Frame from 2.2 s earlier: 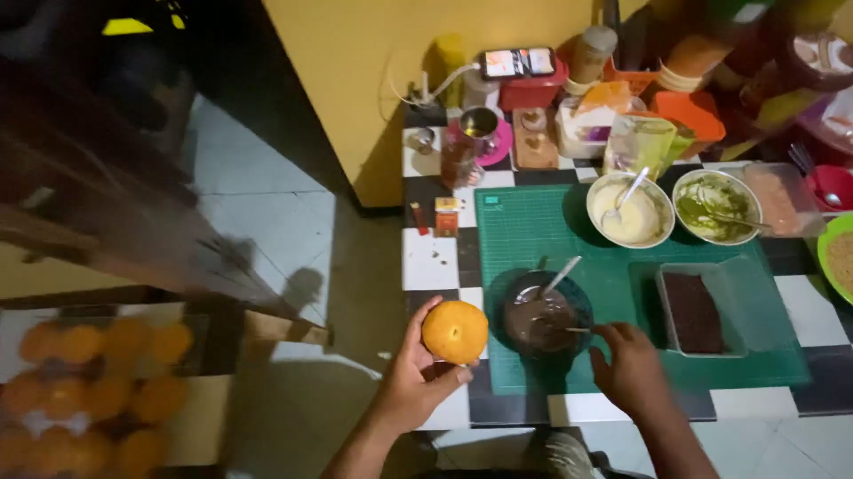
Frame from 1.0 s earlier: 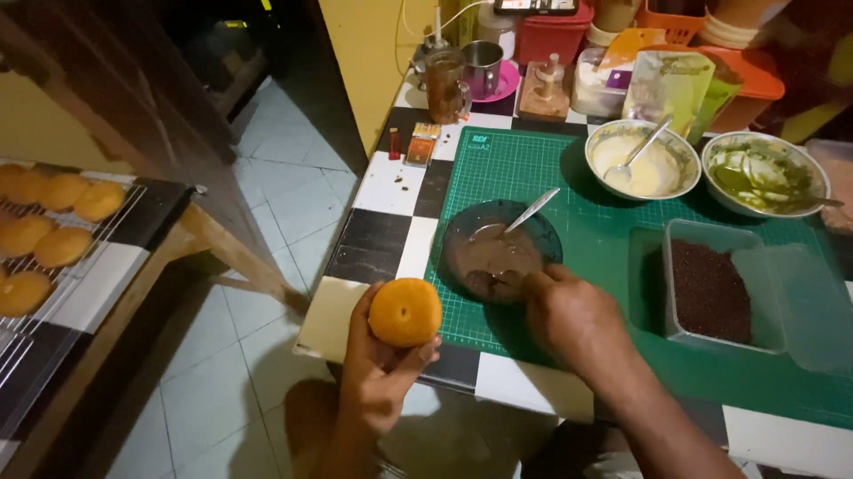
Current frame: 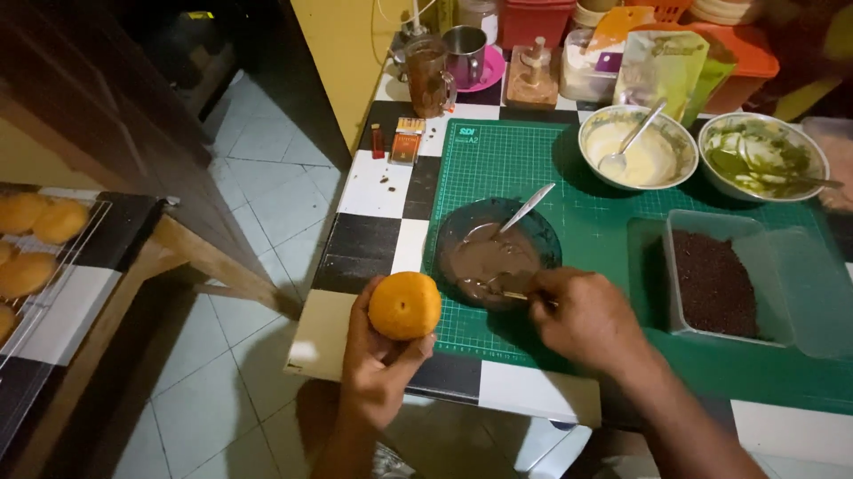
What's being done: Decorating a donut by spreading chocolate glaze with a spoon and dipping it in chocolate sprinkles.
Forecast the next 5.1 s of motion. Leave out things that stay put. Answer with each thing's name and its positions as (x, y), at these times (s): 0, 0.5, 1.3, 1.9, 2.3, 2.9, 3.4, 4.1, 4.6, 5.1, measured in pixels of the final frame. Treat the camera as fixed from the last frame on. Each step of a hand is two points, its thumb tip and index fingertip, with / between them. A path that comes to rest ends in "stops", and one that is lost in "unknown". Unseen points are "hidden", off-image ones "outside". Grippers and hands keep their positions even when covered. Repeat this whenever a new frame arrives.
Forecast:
golden donut: (404, 305) (420, 291) (488, 248) (488, 255) (480, 253) (483, 252) (481, 248) (473, 252) stops
chocolate-coated metal spoon: (516, 294) (535, 273) (550, 236) (541, 245) (546, 261) (534, 265) (528, 272) (524, 265) (520, 270) (514, 279)
left hand: (430, 343)/(382, 282) (446, 321)/(399, 270) (514, 281)/(475, 218) (511, 294)/(471, 225) (509, 289)/(467, 229) (505, 285)/(471, 222) (498, 286)/(464, 215) (501, 288)/(455, 225) (497, 284)/(449, 230) (497, 285)/(440, 224)
right hand: (538, 302)/(532, 300) (562, 275)/(558, 294) (592, 250)/(586, 249) (577, 259)/(574, 265) (586, 281)/(577, 282) (568, 283)/(558, 277) (565, 290)/(553, 279) (559, 286)/(553, 277) (561, 293)/(546, 283) (549, 298)/(540, 287)

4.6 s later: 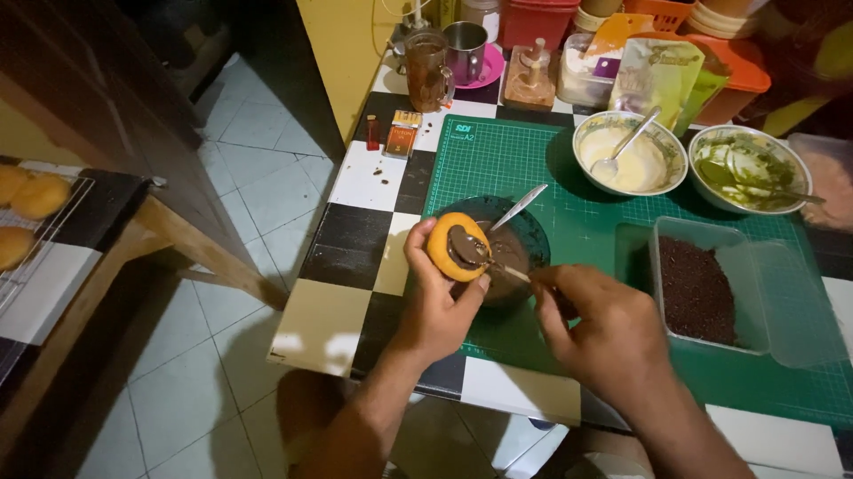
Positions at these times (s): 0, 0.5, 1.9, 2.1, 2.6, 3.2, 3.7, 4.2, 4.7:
left hand: (485, 281)/(440, 226) (485, 282)/(431, 220) (492, 291)/(440, 233) (490, 294)/(440, 223) (490, 290)/(435, 242) (483, 291)/(440, 226) (493, 291)/(436, 243) (489, 290)/(439, 220) (485, 298)/(455, 227)
right hand: (547, 293)/(533, 283) (535, 298)/(527, 287) (540, 297)/(531, 286) (538, 302)/(530, 287) (546, 301)/(536, 287) (546, 297)/(533, 288) (546, 294)/(535, 283) (545, 296)/(532, 284) (560, 300)/(548, 294)

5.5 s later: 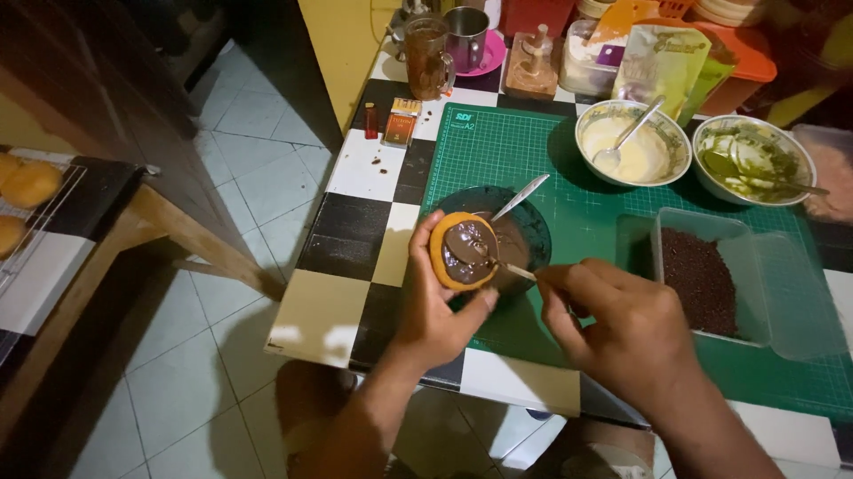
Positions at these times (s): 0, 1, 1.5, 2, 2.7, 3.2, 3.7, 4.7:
left hand: (495, 298)/(442, 218) (489, 287)/(439, 224) (484, 286)/(436, 216) (483, 286)/(430, 222) (482, 283)/(430, 216) (490, 281)/(436, 224) (477, 285)/(435, 218) (475, 281)/(436, 230)

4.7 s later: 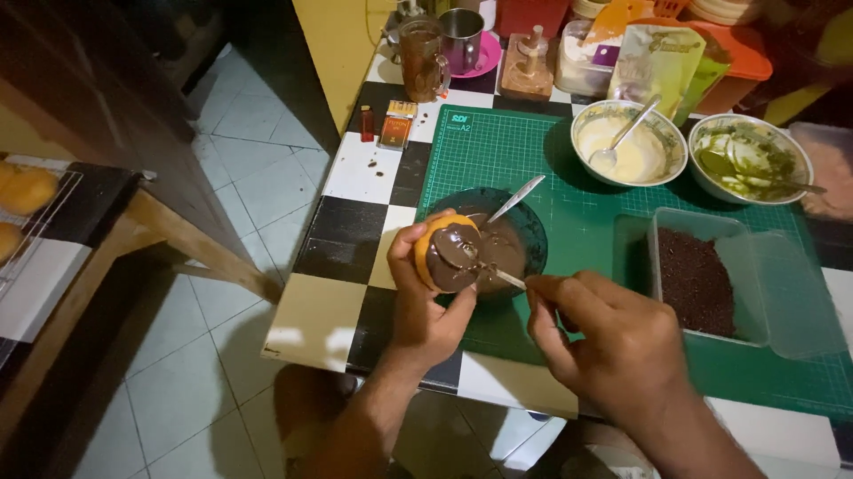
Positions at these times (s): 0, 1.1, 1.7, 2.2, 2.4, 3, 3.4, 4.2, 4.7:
chocolate-coated metal spoon: (500, 273) (513, 264) (504, 277) (512, 269) (505, 274) (521, 268) stops
left hand: (470, 282)/(429, 232) (488, 283)/(431, 233) (482, 288)/(430, 222) (483, 286)/(431, 233) (484, 288)/(432, 229) (494, 289)/(439, 225) (483, 287)/(439, 222) (486, 287)/(440, 220) (493, 292)/(432, 234)
right hand: (541, 299)/(529, 286) (548, 288)/(541, 279) (543, 301)/(535, 296) (548, 294)/(543, 284) (543, 305)/(533, 287) (565, 294)/(552, 287) (555, 302)/(548, 296) (557, 301)/(549, 296) (556, 296)/(550, 287)

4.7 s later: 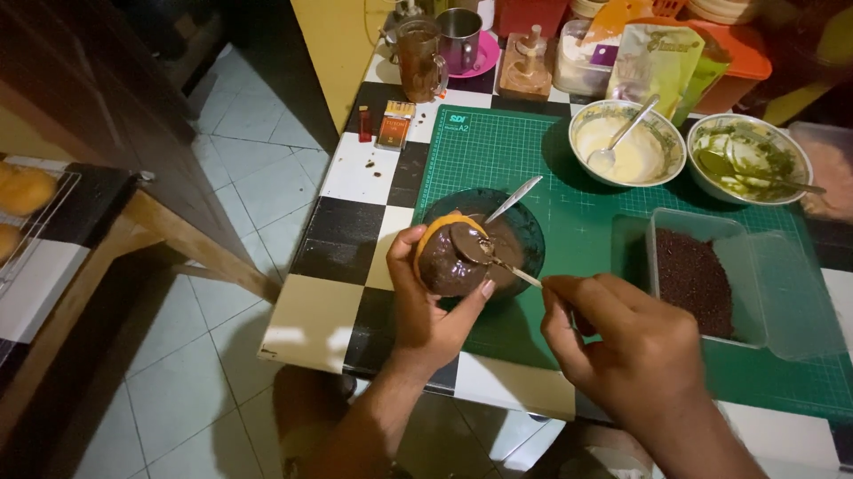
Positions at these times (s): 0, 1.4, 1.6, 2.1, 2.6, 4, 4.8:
golden donut: (453, 254) (446, 249) (477, 256) (598, 298) (581, 283) (608, 290) (686, 336)
chocolate-coated metal spoon: (513, 270) (536, 264) (520, 277) (538, 279) stops
clear plastic lid: (781, 295) (781, 295) (781, 295) (781, 295) (793, 289) (804, 291) (821, 276)
clear tub of chocolate sprinkles: (702, 277) (702, 277) (702, 277) (702, 277) (682, 275) (725, 269) (725, 269)
left hand: (490, 293)/(428, 234) (485, 285)/(418, 222) (515, 299)/(453, 223) (634, 349)/(598, 260) (616, 332)/(576, 248) (641, 344)/(606, 255) (729, 397)/(698, 287)
right hand: (553, 298)/(547, 288) (558, 282)/(554, 271) (531, 289)/(538, 276) (662, 345)/(626, 299) (735, 288)/(707, 288) (754, 283)/(744, 264) (712, 365)/(676, 319)

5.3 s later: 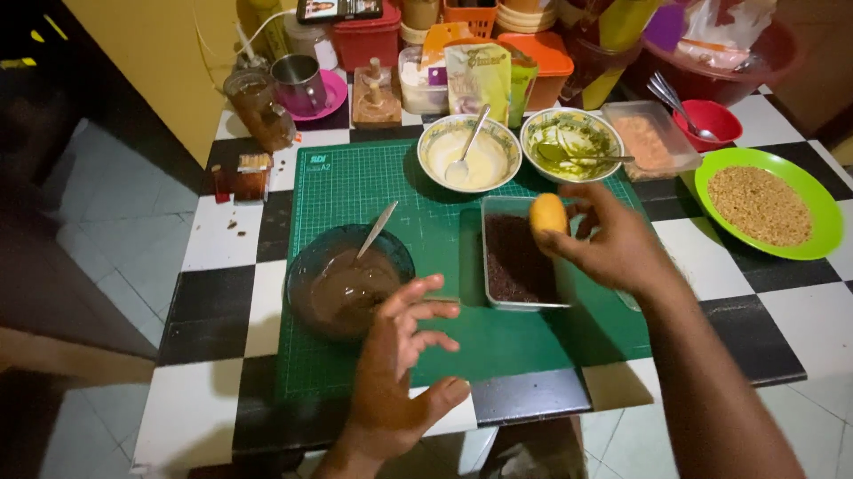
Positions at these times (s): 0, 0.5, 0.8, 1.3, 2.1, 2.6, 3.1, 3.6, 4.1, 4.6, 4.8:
golden donut: (548, 221) (511, 232) (513, 235) (512, 235) (509, 235) (510, 235) (509, 234) (549, 209) (556, 202) (518, 235) (509, 241)
left hand: (466, 376)/(431, 290) (292, 387)/(283, 311) (241, 434)/(221, 328) (263, 423)/(232, 332) (259, 426)/(230, 331) (261, 389)/(230, 333) (260, 434)/(227, 335) (257, 388)/(228, 331) (235, 381)/(229, 331) (264, 366)/(230, 328) (261, 394)/(226, 328)
right hand: (544, 236)/(560, 194) (507, 255)/(515, 213) (519, 229)/(520, 217) (512, 235)/(516, 218) (507, 232)/(520, 215) (502, 249)/(522, 218) (509, 258)/(516, 215) (573, 209)/(549, 207) (586, 206)/(549, 187) (518, 258)/(526, 209) (514, 262)/(513, 215)

